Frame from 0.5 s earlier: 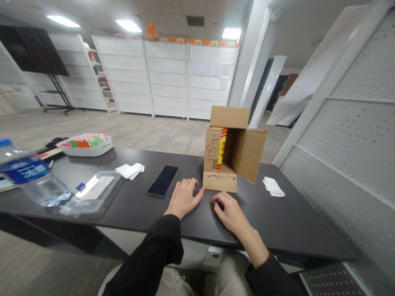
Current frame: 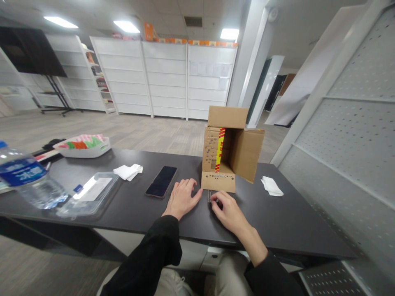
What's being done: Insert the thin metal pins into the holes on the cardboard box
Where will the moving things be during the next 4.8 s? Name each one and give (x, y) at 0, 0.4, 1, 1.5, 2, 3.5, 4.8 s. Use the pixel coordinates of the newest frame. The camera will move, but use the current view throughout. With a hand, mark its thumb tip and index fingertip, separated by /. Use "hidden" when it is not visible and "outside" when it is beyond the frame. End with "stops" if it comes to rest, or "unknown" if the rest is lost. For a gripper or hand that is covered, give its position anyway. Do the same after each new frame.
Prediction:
left hand: (200, 190)/(197, 188) (200, 190)/(197, 188) (200, 190)/(196, 188) (195, 174)/(193, 173) stops
right hand: (214, 202)/(211, 203) (218, 180)/(215, 179) (218, 173)/(215, 172) (218, 174)/(216, 174) (217, 175)/(216, 175) (217, 176)/(216, 177) (218, 178)/(216, 177)

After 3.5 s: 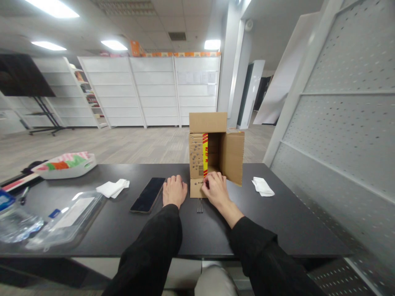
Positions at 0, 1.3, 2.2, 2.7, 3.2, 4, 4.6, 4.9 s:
thin metal pin: (202, 183) (203, 183) (206, 185) (207, 196) (204, 206) stops
right hand: (206, 183)/(205, 184) (206, 185)/(205, 184) (210, 185)/(208, 185) (209, 202)/(209, 203) (206, 210)/(205, 212) (206, 212)/(202, 215) stops

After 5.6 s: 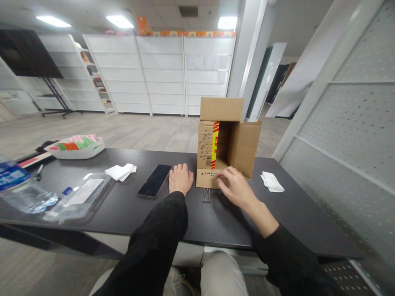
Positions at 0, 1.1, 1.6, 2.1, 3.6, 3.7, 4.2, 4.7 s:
right hand: (219, 180)/(216, 179) (215, 175)/(213, 173) (215, 175)/(213, 174) (215, 175)/(214, 173) (216, 173)/(214, 173) stops

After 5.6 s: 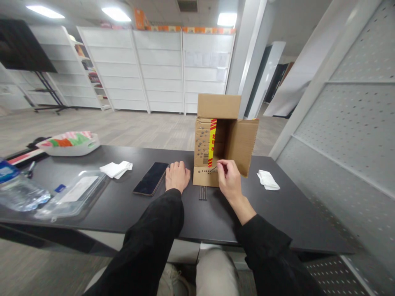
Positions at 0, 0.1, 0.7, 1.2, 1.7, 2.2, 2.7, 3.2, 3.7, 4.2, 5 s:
thin metal pin: (214, 169) (215, 167) (214, 184) (208, 193) stops
right hand: (220, 165)/(217, 164) (221, 165)/(218, 165) (214, 192)/(212, 192) (211, 200)/(208, 202) (210, 199)/(207, 202) (210, 200)/(205, 201) (211, 200)/(205, 201) (217, 181)/(213, 179) (215, 172)/(212, 168) (214, 173)/(212, 172) (214, 173)/(212, 171)

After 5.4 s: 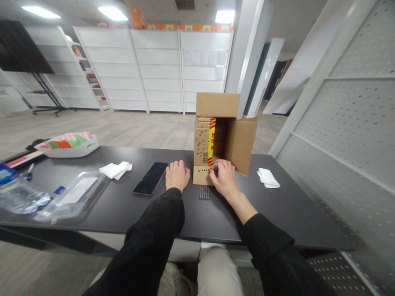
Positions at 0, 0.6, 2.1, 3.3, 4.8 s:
thin metal pin: (210, 169) (211, 168) (215, 167) (213, 168) (215, 184)
right hand: (213, 171)/(212, 170) (214, 169)/(213, 170) (218, 166)/(216, 167) (215, 170)/(213, 170) (217, 193)/(214, 194)

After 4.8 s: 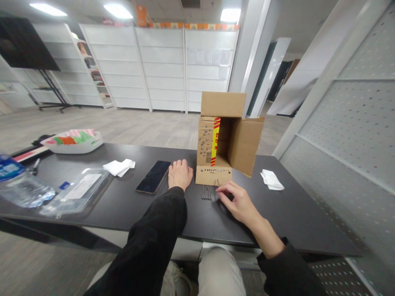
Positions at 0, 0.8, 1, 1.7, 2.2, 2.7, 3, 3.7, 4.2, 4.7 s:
thin metal pin: (218, 184) (212, 192) stops
right hand: (220, 193)/(217, 194) (215, 199)/(210, 201) (215, 199)/(211, 201) (216, 200)/(212, 201) stops

